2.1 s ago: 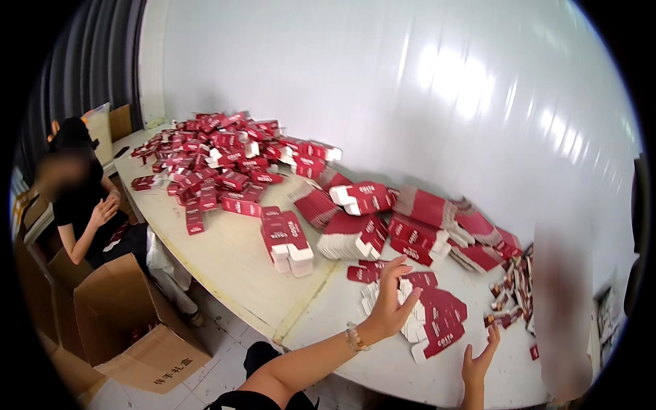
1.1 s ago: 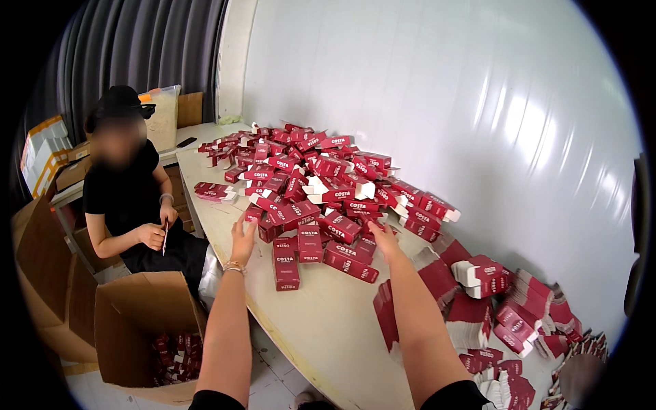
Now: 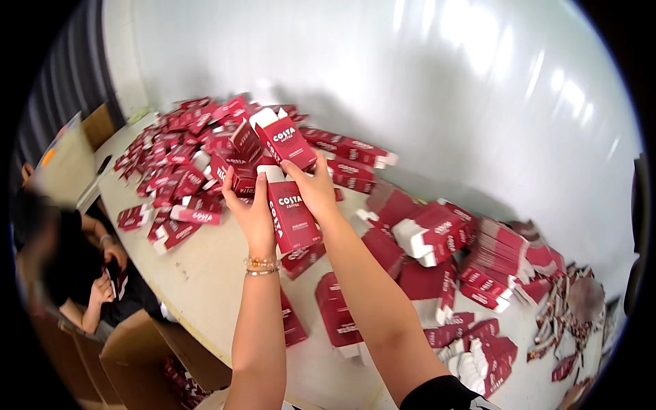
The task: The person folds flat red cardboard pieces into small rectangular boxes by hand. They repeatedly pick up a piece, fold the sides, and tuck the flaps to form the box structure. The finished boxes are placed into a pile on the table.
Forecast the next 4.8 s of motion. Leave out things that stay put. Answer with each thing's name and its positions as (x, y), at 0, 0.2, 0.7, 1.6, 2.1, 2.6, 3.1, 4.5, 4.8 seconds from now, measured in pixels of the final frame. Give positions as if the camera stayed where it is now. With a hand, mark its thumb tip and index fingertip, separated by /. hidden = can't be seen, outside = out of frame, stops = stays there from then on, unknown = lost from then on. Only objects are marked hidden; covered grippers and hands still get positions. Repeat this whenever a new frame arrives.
bunch of red Costa boxes: (275, 169) (429, 186) (585, 321) hidden hidden hidden hidden (608, 296) hidden
bunch of red Costa boxes: hidden hidden hidden (251, 137) (251, 137) (250, 182) (250, 197) (582, 267) (587, 294)
left hand: (261, 177)/(234, 167) (442, 194)/(411, 165) (590, 308)/(583, 287) (205, 176)/(194, 172) (224, 191)/(207, 184) (191, 224)/(183, 216) (206, 217)/(208, 212) (589, 247)/(585, 227) (593, 283)/(589, 260)
right hand: (288, 162)/(306, 151) (465, 183)/(476, 174) (590, 319)/(595, 317) (360, 141)/(372, 138) (338, 153)/(351, 143) (283, 157)/(298, 142) (281, 185)/(290, 168) (593, 257)/(592, 250) (602, 281)/(601, 278)

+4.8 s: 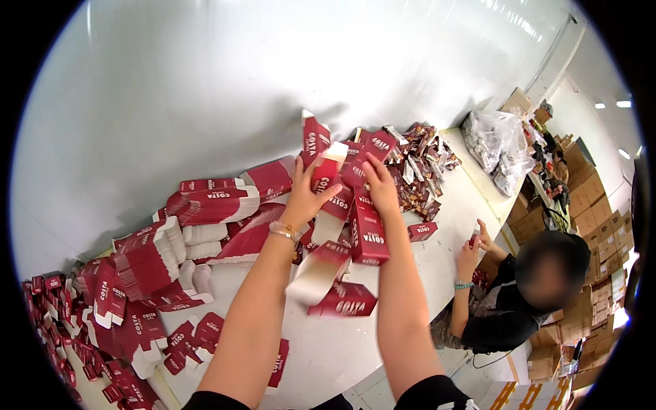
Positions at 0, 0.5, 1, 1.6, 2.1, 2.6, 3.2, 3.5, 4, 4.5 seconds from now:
bunch of red Costa boxes: (343, 200) (343, 233) stops
bunch of red Costa boxes: hidden hidden (125, 339) (125, 339) (120, 355) (121, 366) (99, 359) (86, 349) (71, 366) (71, 366)
red Costa box with open flap: hidden hidden hidden hidden hidden hidden hidden hidden (97, 365) (102, 382)
small red Costa box: hidden hidden hidden hidden hidden hidden hidden (92, 391) (92, 391) outside
left hand: (337, 190)/(313, 160) (192, 300)/(165, 275) (141, 406)/(117, 399) (95, 397)/(89, 399) (96, 393)/(94, 395) (108, 393)/(101, 394) (95, 373)/(90, 373) (89, 365)/(82, 364) (90, 392)/(88, 391) outside
right hand: (365, 169)/(368, 160) (348, 179)/(354, 164) (91, 323)/(64, 306) (68, 326)/(67, 311) (79, 335)/(76, 317) (85, 335)/(85, 324) (80, 332)/(83, 326) (80, 333)/(84, 326) (75, 332)/(72, 308) (111, 397)/(93, 376)

